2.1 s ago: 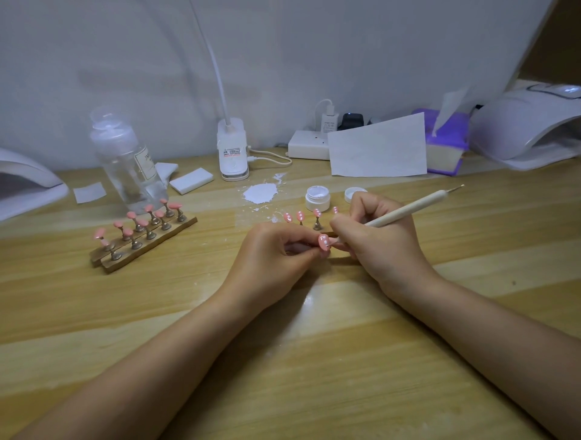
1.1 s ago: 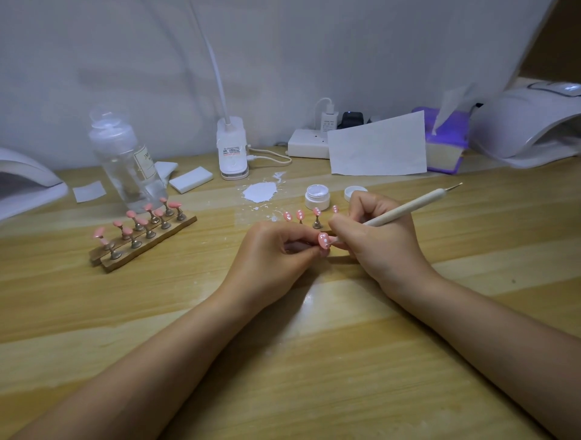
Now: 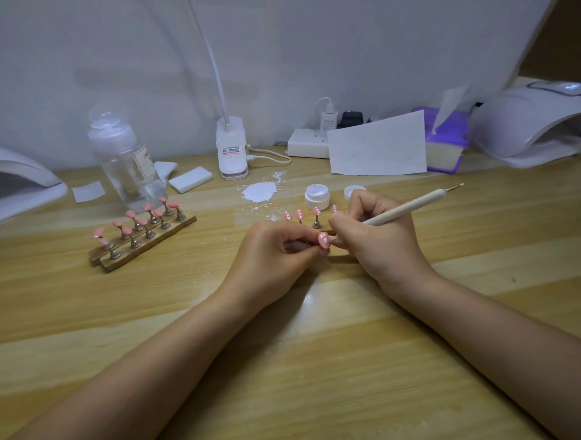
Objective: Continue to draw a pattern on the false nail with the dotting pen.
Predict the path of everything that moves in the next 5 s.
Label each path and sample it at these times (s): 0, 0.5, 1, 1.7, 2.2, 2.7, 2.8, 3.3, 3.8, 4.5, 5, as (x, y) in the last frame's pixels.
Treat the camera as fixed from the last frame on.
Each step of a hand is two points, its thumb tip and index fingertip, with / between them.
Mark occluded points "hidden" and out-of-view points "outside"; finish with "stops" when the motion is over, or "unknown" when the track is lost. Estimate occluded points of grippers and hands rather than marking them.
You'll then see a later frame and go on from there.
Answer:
white dotting pen: (396, 212) (396, 212) (398, 212) (352, 141) (339, 152) (401, 207) (405, 209) (392, 208) stops
left hand: (322, 251)/(333, 239) (322, 252)/(332, 243) (322, 250)/(334, 241) (320, 250)/(329, 254) (319, 250)/(325, 253) (321, 250)/(330, 247) (321, 249)/(331, 246) (321, 251)/(334, 240) stops
right hand: (326, 213)/(357, 228) (327, 213)/(358, 228) (327, 208)/(359, 227) (319, 155)/(334, 163) (316, 174)/(326, 177) (320, 184)/(344, 203) (317, 195)/(354, 219) (317, 222)/(345, 233) stops

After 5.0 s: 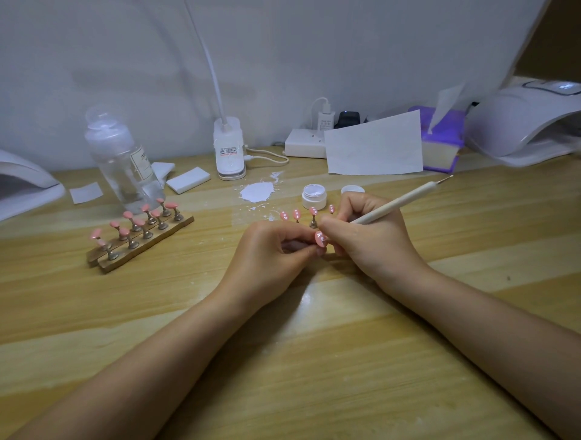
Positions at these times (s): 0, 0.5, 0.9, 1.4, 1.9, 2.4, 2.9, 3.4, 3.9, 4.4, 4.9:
white dotting pen: (388, 208) (393, 207) (389, 207) (391, 206) (391, 206) (390, 207) (392, 206) (389, 207) (390, 208) (387, 207) (400, 206)
right hand: (315, 224)/(340, 233) (317, 212)/(346, 228) (316, 217)/(342, 228) (318, 214)/(346, 227) (319, 214)/(345, 227) (317, 213)/(344, 228) (319, 215)/(349, 229) (316, 219)/(345, 230) (320, 218)/(349, 230) (318, 224)/(343, 236) (325, 204)/(354, 225)

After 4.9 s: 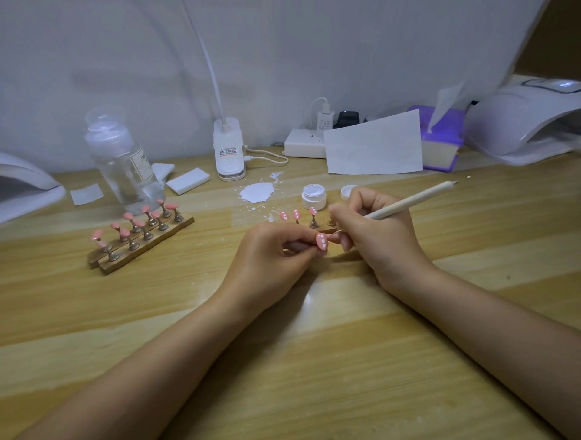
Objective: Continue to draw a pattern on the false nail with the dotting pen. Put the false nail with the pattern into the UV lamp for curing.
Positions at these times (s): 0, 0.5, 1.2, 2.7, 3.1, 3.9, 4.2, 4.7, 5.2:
white dotting pen: (399, 206) (417, 204) (416, 204) (354, 236) (344, 219) stops
pink false nail on metal peg: (322, 242) (295, 204) (261, 218) (249, 201) (290, 184) (575, 123) (569, 123) hidden hidden
wooden nail holder strip with pink nails: (306, 227) (306, 227) (306, 227) (291, 204) (355, 185) outside outside (550, 143) hidden
left hand: (317, 249)/(329, 244) (302, 208)/(302, 206) (269, 223)/(261, 195) (264, 214)/(255, 184) (310, 199)/(306, 165) (524, 126)/(537, 119) (503, 138)/(517, 127) (506, 141)/(517, 133) (506, 146)/(519, 133)
right hand: (324, 204)/(354, 225) (338, 180)/(357, 218) (335, 181)/(354, 218) (354, 213)/(327, 209) (374, 183)/(376, 198) outside outside (555, 146)/(548, 146) outside

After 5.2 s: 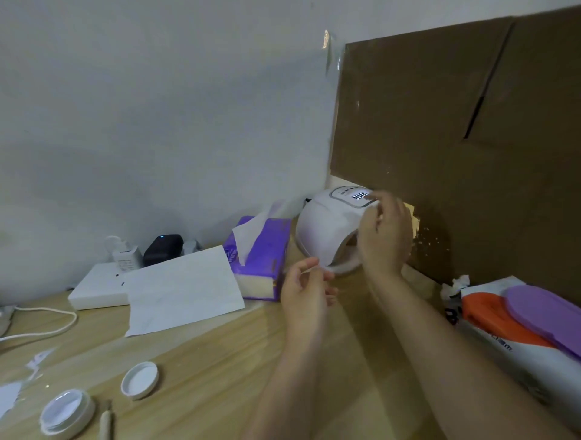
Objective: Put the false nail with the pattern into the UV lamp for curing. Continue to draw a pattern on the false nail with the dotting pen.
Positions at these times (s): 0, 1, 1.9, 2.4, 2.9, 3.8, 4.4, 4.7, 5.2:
white dotting pen: (106, 425) (106, 425) (106, 425) (106, 425) (112, 439) outside (129, 326) (104, 341) (107, 342)
left hand: (315, 271)/(321, 258) (344, 291)/(345, 303) unknown
right hand: (375, 206)/(364, 195) (288, 188)/(273, 196) outside unknown

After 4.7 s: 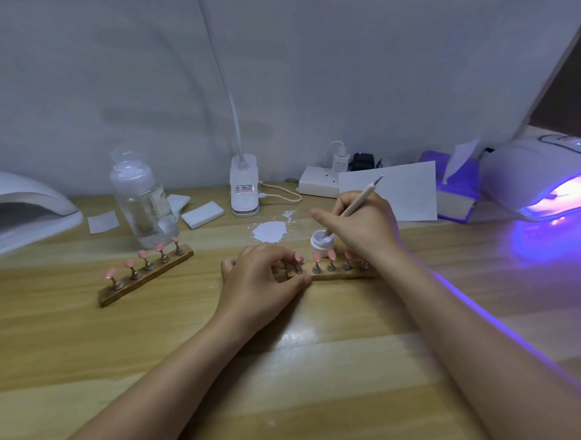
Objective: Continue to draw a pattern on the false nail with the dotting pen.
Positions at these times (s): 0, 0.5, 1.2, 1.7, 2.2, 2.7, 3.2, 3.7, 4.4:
white dotting pen: (352, 207) (350, 209) (347, 211) (380, 186) (398, 259) (387, 251) stops
pink false nail on metal peg: (299, 259) (299, 258) (303, 263) (301, 267) (321, 295) (323, 302) stops
left hand: (313, 273)/(305, 266) (310, 264)/(306, 263) (310, 264)/(313, 260) (306, 267)/(311, 267) (321, 291)/(326, 284) (320, 291)/(330, 279) stops
right hand: (311, 206)/(334, 224) (318, 203)/(338, 227) (311, 205)/(334, 226) (334, 152)/(321, 187) (319, 240)/(347, 277) (318, 259)/(345, 276) (316, 258)/(345, 277) (316, 259)/(344, 278) (321, 263)/(344, 279)

